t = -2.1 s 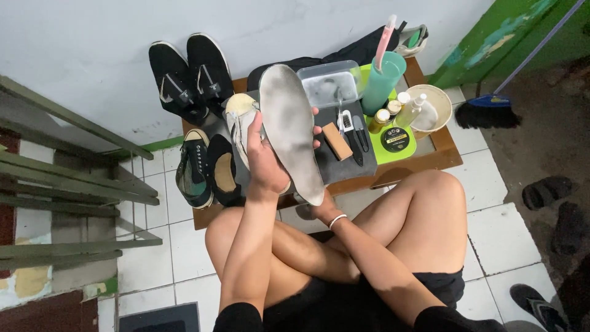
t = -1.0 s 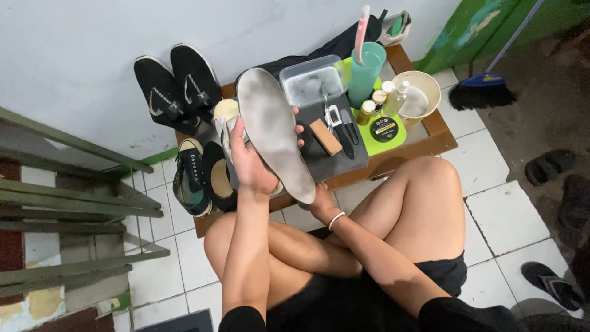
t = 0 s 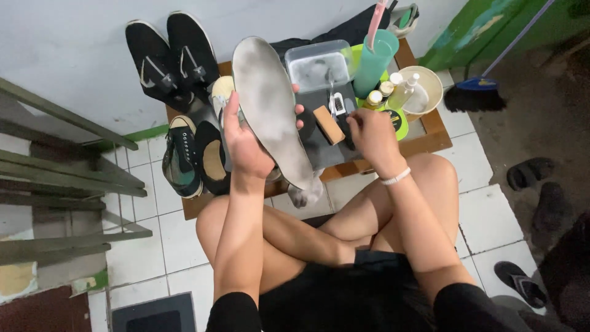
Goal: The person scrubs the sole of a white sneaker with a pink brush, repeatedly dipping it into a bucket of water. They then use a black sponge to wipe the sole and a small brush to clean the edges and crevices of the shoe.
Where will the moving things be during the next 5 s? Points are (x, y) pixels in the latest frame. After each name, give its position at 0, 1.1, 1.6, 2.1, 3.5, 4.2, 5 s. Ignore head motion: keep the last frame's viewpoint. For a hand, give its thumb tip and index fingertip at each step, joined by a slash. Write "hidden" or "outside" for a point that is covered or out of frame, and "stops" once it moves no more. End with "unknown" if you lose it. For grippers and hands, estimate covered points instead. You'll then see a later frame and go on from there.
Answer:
grey insole with green edge: (271, 113) (268, 112) (266, 110) (274, 115) (295, 142) (284, 151) (278, 157)
clear-handled toothbrush: (332, 88) (334, 84) (325, 78) (323, 79) (338, 77) (307, 101) (314, 111)
left hand: (228, 94)/(274, 79) (225, 92)/(268, 79) (228, 91)/(269, 76) (241, 92)/(281, 86) (270, 111)/(303, 104) (258, 114)/(291, 117) (259, 118)/(284, 127)
right hand: (350, 122)/(350, 121) (337, 90)/(342, 92) (345, 86)/(342, 80) (344, 88)/(336, 85) (344, 92)/(333, 77) (333, 114)/(314, 108) (342, 119)/(323, 117)

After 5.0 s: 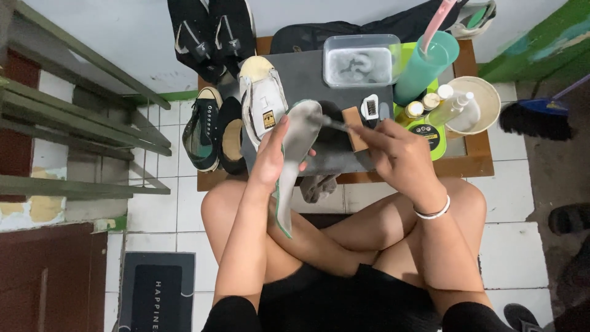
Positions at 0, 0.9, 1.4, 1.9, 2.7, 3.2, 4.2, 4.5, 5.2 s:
left hand: (283, 115)/(308, 130) (278, 119)/(295, 129) (286, 136)/(288, 117) (282, 119)/(298, 133) (283, 122)/(299, 141) (292, 119)/(307, 139) (293, 115)/(308, 138) stops
right hand: (373, 137)/(352, 131) (374, 133)/(356, 129) (379, 135)/(359, 127) (378, 134)/(360, 128) (365, 139)/(349, 135) (365, 136)/(349, 132) (375, 136)/(358, 131) (375, 136)/(360, 132) (386, 141)/(364, 135)

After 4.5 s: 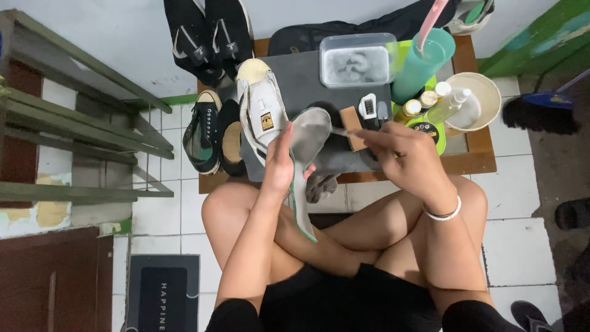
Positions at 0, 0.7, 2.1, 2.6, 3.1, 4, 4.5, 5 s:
left hand: (288, 122)/(304, 140) (287, 122)/(305, 141) (289, 124)/(303, 143) (292, 124)/(306, 139) (293, 126)/(307, 130) (294, 125)/(303, 122) (294, 122)/(300, 125) (297, 126)/(304, 127)
right hand: (374, 139)/(358, 135) (385, 144)/(362, 139) (383, 137)/(360, 133) (372, 137)/(355, 133) (373, 139)/(352, 135) (390, 139)/(367, 132) (392, 138)/(366, 135) (380, 134)/(361, 130)

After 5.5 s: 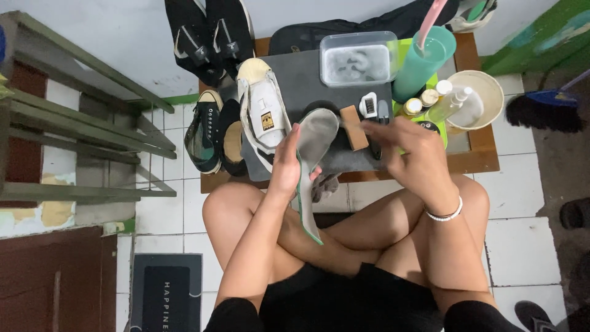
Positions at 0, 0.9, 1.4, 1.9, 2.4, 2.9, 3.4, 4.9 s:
grey insole with green edge: (309, 166) (309, 163) (307, 159) (303, 157) (303, 155) (298, 160) (302, 157) (305, 162)
clear-handled toothbrush: (350, 125) (346, 130) (331, 124) (325, 132) (329, 124) (328, 132) (329, 127) (328, 133)
left hand: (298, 125)/(312, 133) (294, 129)/(306, 126) (286, 129)/(304, 140) (273, 127)/(298, 136) (277, 125)/(309, 129) (267, 123)/(297, 138) (275, 120)/(302, 130) (286, 125)/(304, 141)
right hand: (380, 133)/(364, 134) (374, 145)/(361, 136) (348, 140)/(333, 134) (345, 145)/(330, 142) (344, 140)/(332, 136) (348, 148)/(333, 142) (344, 143)/(332, 138) (348, 144)/(333, 146)

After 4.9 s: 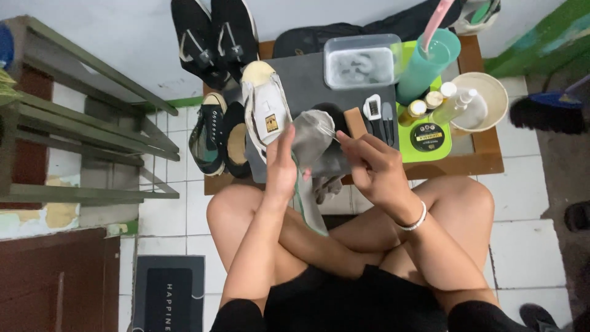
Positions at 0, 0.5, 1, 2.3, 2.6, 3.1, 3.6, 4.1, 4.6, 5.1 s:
grey insole with green edge: (307, 161) (293, 157) (293, 158) (285, 155) (296, 154) (299, 154) (307, 157) (290, 146) (292, 148) (299, 147)
clear-handled toothbrush: (331, 133) (327, 138) (325, 136) (345, 115) (323, 138) (324, 137) (321, 129) (318, 134) (323, 127) (326, 121)
left hand: (288, 124)/(307, 140) (277, 112)/(284, 125) (269, 112)/(286, 132) (252, 120)/(279, 140) (269, 117)/(294, 148) (274, 118)/(296, 141) (288, 126)/(308, 146) (259, 110)/(279, 126) (260, 110)/(282, 130) (269, 106)/(298, 130)
right hand: (351, 143)/(336, 146) (356, 152)/(337, 149) (353, 149)/(335, 145) (359, 135)/(353, 130) (342, 149)/(330, 149) (343, 149)/(329, 149) (342, 142)/(328, 137) (340, 148)/(327, 145) (338, 141)/(327, 138) (338, 134)/(336, 146)

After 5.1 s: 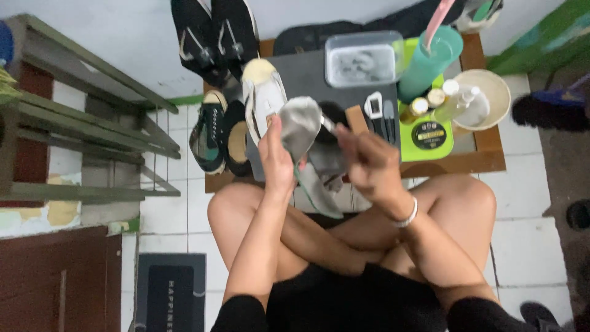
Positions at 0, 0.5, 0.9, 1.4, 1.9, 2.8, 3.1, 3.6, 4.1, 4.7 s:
grey insole with green edge: (301, 150) (307, 134) (316, 137) (314, 138) (311, 139) (307, 138) (307, 137) (306, 138) stops
clear-handled toothbrush: (328, 124) (334, 122) (342, 102) (338, 105) (337, 115) (337, 122) (342, 122) (336, 133) (338, 126) (339, 123)
left hand: (271, 110)/(300, 133) (282, 92)/(305, 121) (293, 100)/(316, 126) (290, 105)/(311, 129) (288, 102)/(308, 129) (282, 102)/(304, 125) (280, 101)/(302, 125) (280, 102)/(301, 125) (283, 105)/(304, 126) (288, 105)/(307, 128)
right hand: (340, 137)/(338, 149) (350, 137)/(339, 138) (361, 121)/(349, 115) (352, 125)/(342, 116) (349, 129)/(337, 129) (356, 137)/(346, 139) (363, 136)/(352, 136) (362, 144)/(349, 144) (363, 136)/(350, 137) (363, 132)/(349, 135)

